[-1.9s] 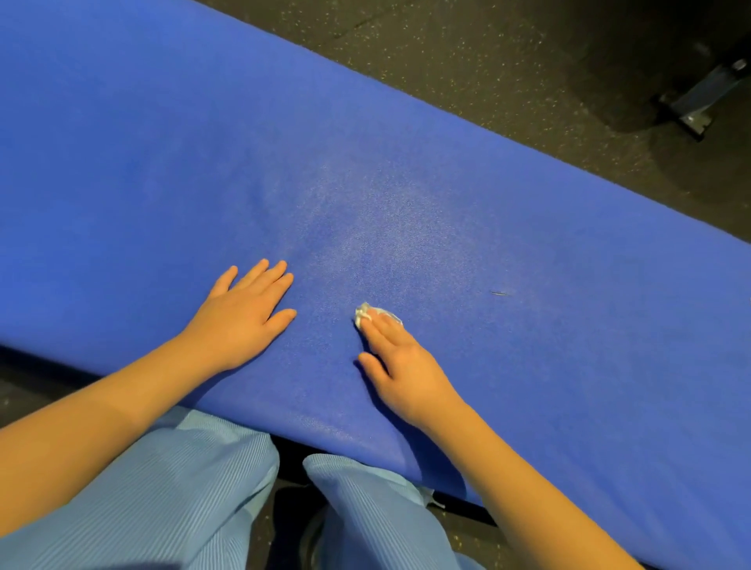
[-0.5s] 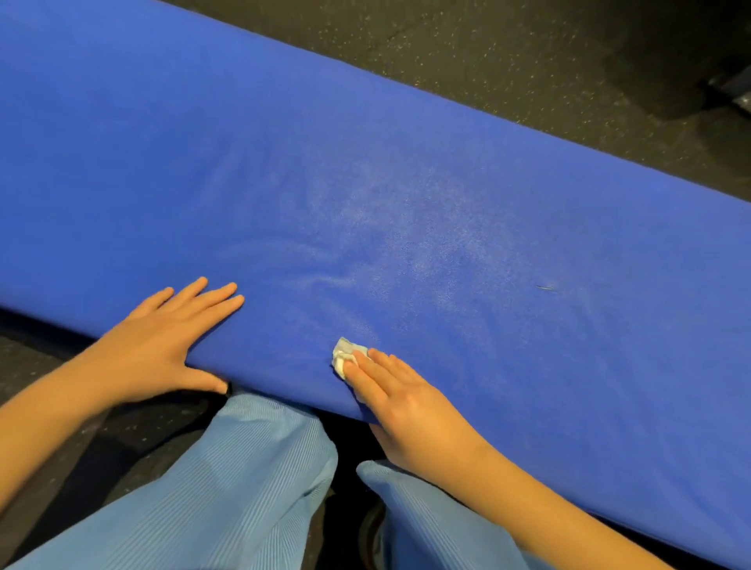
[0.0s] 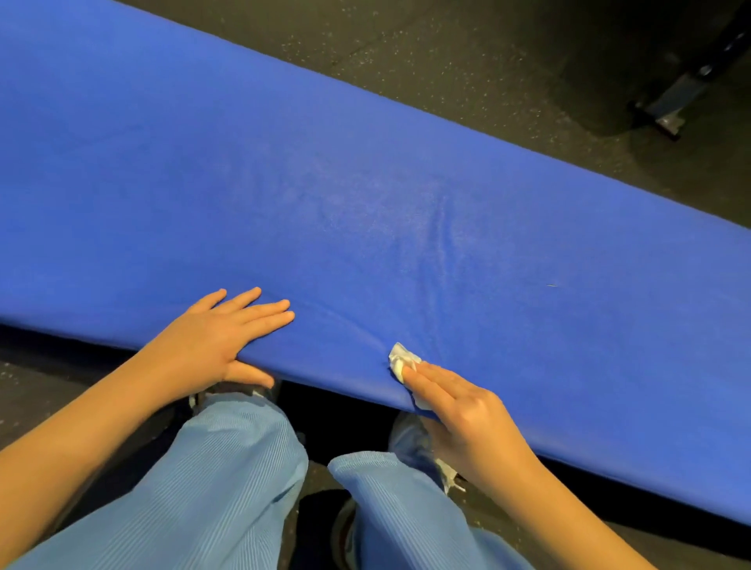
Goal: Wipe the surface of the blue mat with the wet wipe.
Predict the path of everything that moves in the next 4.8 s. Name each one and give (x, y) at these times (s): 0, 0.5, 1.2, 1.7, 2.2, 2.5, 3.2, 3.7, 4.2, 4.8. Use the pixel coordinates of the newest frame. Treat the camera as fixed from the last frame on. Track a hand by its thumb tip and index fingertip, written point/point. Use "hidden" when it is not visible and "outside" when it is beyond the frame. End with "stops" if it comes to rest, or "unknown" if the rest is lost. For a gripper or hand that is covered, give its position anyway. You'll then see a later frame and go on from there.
white wet wipe: (402, 361) (430, 410) (426, 347) (426, 339) (418, 334) (444, 306) (427, 291) (439, 271) (419, 251) (444, 216)
blue padded mat: (405, 259) (424, 292) stops
left hand: (280, 373)/(283, 320) (310, 367)/(321, 333) (310, 318)/(310, 296) (317, 314)/(310, 294) (333, 293)/(329, 268) (334, 293)/(328, 273) (335, 288)/(337, 259) (334, 270)/(334, 242) (344, 257)/(345, 234) (353, 232)/(346, 220)
right hand: (427, 408)/(396, 361) (435, 461)/(420, 412) (430, 359)/(419, 356) (426, 355)/(422, 354) (414, 346)/(412, 352) (440, 307)/(442, 320) (423, 304)/(427, 311) (435, 279)/(435, 280) (403, 271)/(410, 260) (423, 240)/(442, 217)

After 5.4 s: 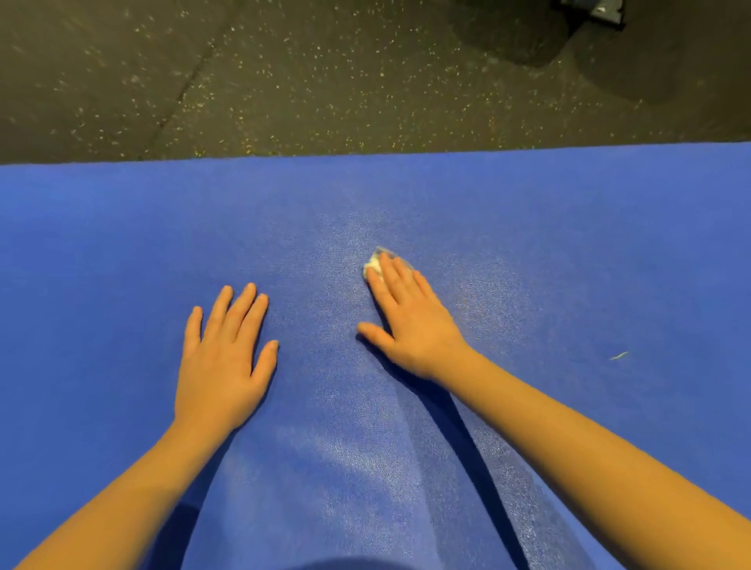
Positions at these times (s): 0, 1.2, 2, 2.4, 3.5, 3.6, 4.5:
white wet wipe: (378, 262) (351, 165) (340, 268) (353, 303) (364, 427) (391, 400) (401, 534)
left hand: (272, 339)/(259, 300) (262, 337)/(259, 302) (260, 338)/(256, 305) (273, 379)/(258, 343) (289, 480)/(273, 408) (284, 508)/(271, 428) (273, 554)/(260, 489)
right hand: (360, 321)/(371, 263) (330, 212)/(344, 169) (338, 332)/(337, 271) (357, 370)/(354, 303) (363, 503)/(352, 427) (389, 467)/(382, 396) outside/(387, 512)

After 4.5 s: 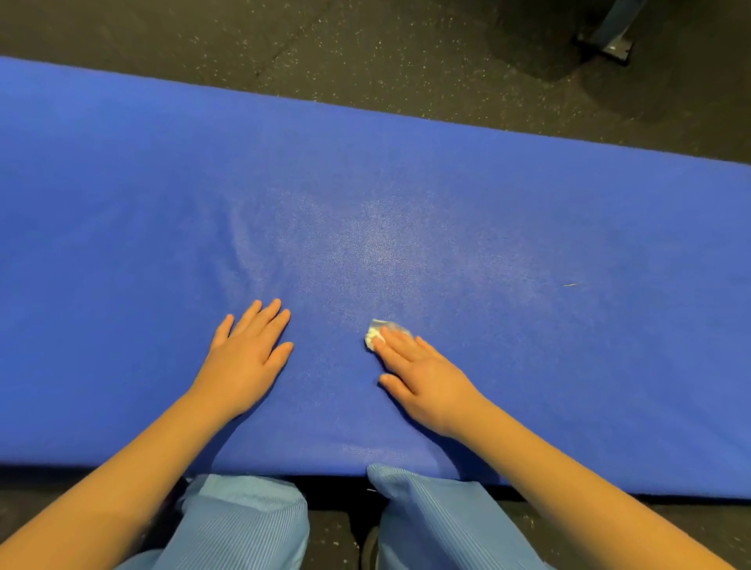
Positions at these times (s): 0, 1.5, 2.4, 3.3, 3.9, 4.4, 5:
white wet wipe: (378, 334) (429, 383) (415, 383) (419, 322) (397, 307) (407, 279) (416, 232)
blue padded mat: (399, 288) (412, 265) (416, 288) stops
left hand: (287, 336)/(285, 301) (220, 416)/(260, 355) (319, 370)/(319, 316) (317, 367)/(320, 319) (322, 356)/(317, 329) (328, 322)/(324, 284) (327, 320)/(319, 300)
right hand: (383, 376)/(370, 332) (458, 429)/(419, 385) (433, 431)/(405, 377) (407, 360)/(406, 318) (375, 352)/(386, 304) (406, 317)/(402, 277) (390, 264)/(406, 238)

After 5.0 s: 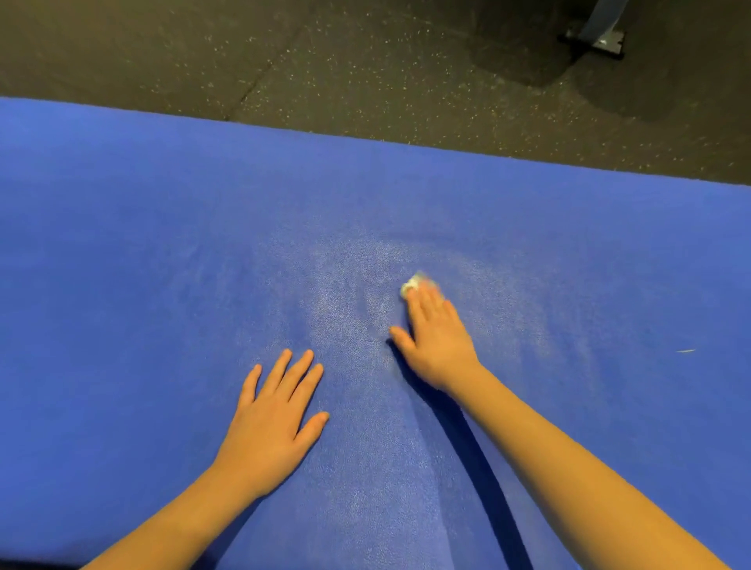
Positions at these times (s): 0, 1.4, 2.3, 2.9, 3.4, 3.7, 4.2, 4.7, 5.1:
white wet wipe: (414, 284) (408, 227) (394, 164) (365, 155) (357, 201) (354, 229) (369, 254) (371, 254) (372, 283)
left hand: (325, 406)/(315, 373) (336, 277)/(327, 252) (334, 278)/(331, 252) (333, 278)/(328, 253) (323, 297)/(318, 281) (323, 306)/(317, 288) (320, 319)/(314, 295) (318, 317)/(312, 299) (314, 328)/(307, 307)
right hand: (389, 327)/(403, 289) (402, 270)/(405, 229) (389, 200)/(393, 163) (345, 186)/(358, 163) (353, 236)/(359, 204) (354, 270)/(361, 243) (362, 296)/(358, 268) (351, 303)/(356, 266) (361, 333)/(361, 295)

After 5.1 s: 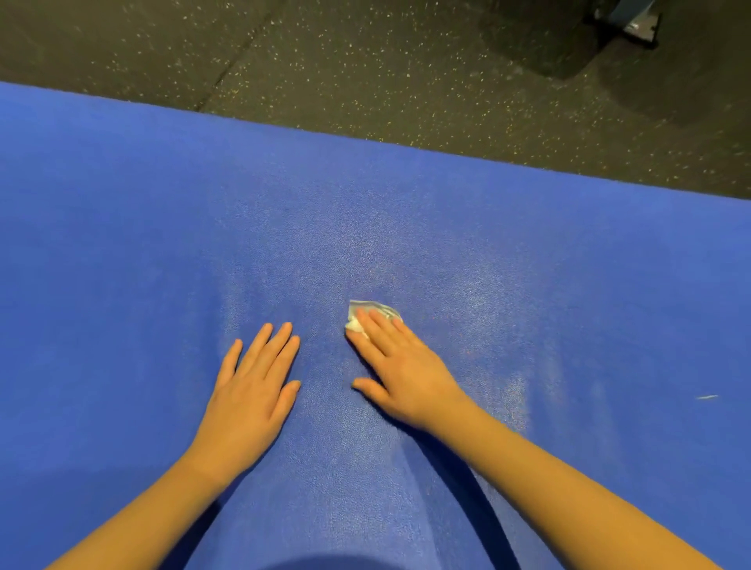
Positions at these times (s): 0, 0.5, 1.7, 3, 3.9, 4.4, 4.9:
white wet wipe: (366, 315) (387, 346) (375, 453) outside (331, 472) (358, 373) (342, 347)
left hand: (299, 374)/(291, 341) (292, 405)/(283, 365) (253, 531)/(254, 429) (238, 566)/(241, 464) (232, 569)/(238, 470) (238, 528)/(242, 430) (254, 469)/(248, 395)
right hand: (352, 376)/(353, 327) (364, 408)/(366, 356) (352, 548)/(358, 431) outside (325, 552)/(316, 455) (335, 425)/(343, 366) (313, 404)/(328, 340)

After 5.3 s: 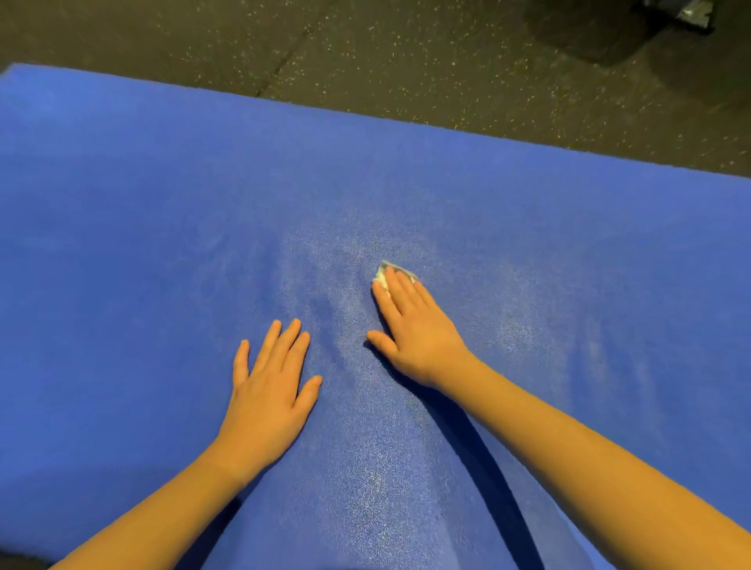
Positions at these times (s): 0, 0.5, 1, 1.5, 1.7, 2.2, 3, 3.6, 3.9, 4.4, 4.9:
white wet wipe: (390, 275) (399, 245) (426, 197) (434, 156) (400, 161) (379, 132) (383, 169) (352, 239) (357, 281) (351, 338) (355, 382)
left hand: (317, 373)/(307, 331) (320, 285)/(308, 251) (328, 262)/(313, 232) (328, 261)/(315, 232) (327, 261)/(315, 233) (325, 261)/(316, 233) (322, 259)/(315, 234) (297, 305)/(288, 273) (299, 323)/(289, 288) (280, 387)/(278, 333) (262, 438)/(269, 368)
right hand: (364, 327)/(378, 274) (381, 295)/(384, 252) (407, 240)/(421, 197) (403, 189)/(426, 156) (389, 204)/(396, 162) (375, 167)/(375, 133) (368, 209)/(376, 169) (351, 287)/(345, 246) (351, 337)/(346, 290) (346, 390)/(337, 337) (336, 434)/(341, 377)

